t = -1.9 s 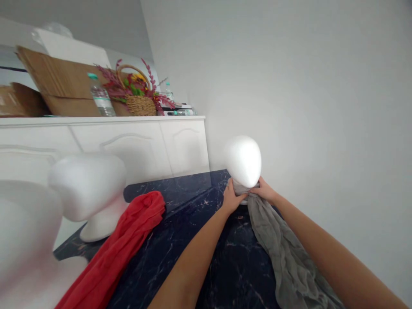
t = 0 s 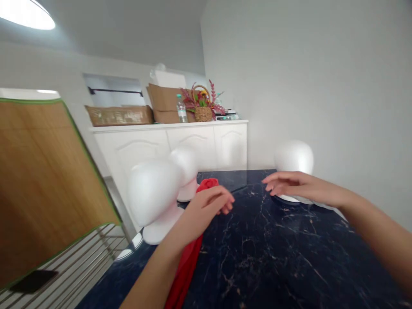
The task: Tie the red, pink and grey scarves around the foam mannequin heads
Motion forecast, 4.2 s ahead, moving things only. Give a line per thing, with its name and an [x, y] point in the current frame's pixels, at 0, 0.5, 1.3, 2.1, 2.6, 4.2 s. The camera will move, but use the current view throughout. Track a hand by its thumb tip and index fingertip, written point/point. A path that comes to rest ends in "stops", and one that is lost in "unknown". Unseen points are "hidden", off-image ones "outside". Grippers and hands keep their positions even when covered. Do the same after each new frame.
white foam mannequin head: [155, 196] [164, 195] [254, 187] [267, 194] stops
pink scarf: [189, 256] [189, 256] [189, 256] [196, 228] [204, 212] [190, 201]
left hand: [228, 195]/[234, 204] [151, 231]/[146, 209] [248, 229]/[241, 193] [223, 184]/[215, 180] [218, 181]/[214, 177] [176, 115]/[175, 111]
right hand: [278, 193]/[264, 185] [153, 225]/[164, 203] [271, 207]/[259, 194] [312, 206]/[297, 198] [307, 215]/[298, 202] [206, 248]/[237, 175]

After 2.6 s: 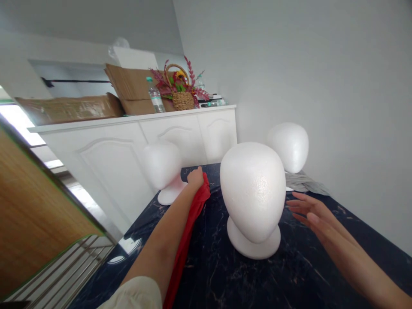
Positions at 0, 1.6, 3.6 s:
pink scarf: [195, 210] [137, 252] outside
left hand: [206, 177]/[202, 173] [19, 70]/[44, 67] unknown
right hand: [309, 215]/[296, 197] outside/[208, 185] unknown

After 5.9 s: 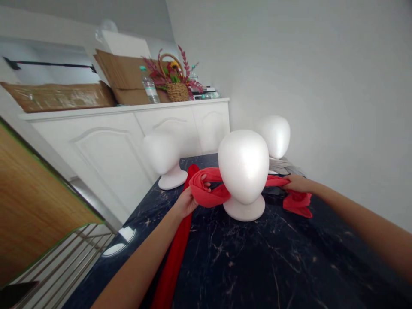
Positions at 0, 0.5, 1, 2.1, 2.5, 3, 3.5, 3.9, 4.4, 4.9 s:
pink scarf: [209, 187] [215, 198] [227, 211] [227, 203] [230, 205] [235, 205] [239, 204] [233, 210] [231, 207] [233, 207]
left hand: [201, 186]/[205, 176] [216, 195]/[223, 188] [226, 206]/[235, 202] [238, 213]/[239, 206] [230, 208]/[233, 204] [222, 209]/[220, 214] [221, 206]/[219, 213] [229, 214]/[228, 223] [226, 216]/[224, 226] [238, 245]/[236, 257]
right hand: [282, 190]/[281, 191] [283, 237]/[280, 236] [255, 216]/[253, 227] [222, 227]/[228, 206] [238, 219]/[235, 217] [253, 209]/[249, 206] [265, 204]/[263, 202] [240, 223]/[239, 247] [238, 200]/[219, 212] [233, 198]/[227, 192]

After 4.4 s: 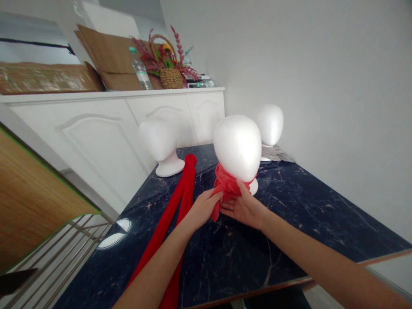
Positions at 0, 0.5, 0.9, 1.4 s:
pink scarf: [229, 186] [231, 185] [237, 186] [240, 191]
left hand: [224, 193]/[223, 202] [236, 215]/[234, 225] [241, 224]/[238, 224] [235, 185]/[222, 166]
right hand: [235, 180]/[218, 191] [230, 178]/[225, 174] [239, 180]/[231, 184] [259, 188]/[260, 169]

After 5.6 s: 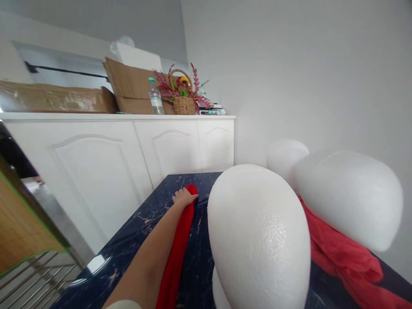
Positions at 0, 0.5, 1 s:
red scarf: [178, 249] [178, 236] hidden
left hand: [197, 193]/[188, 191] [183, 175]/[181, 175] unknown

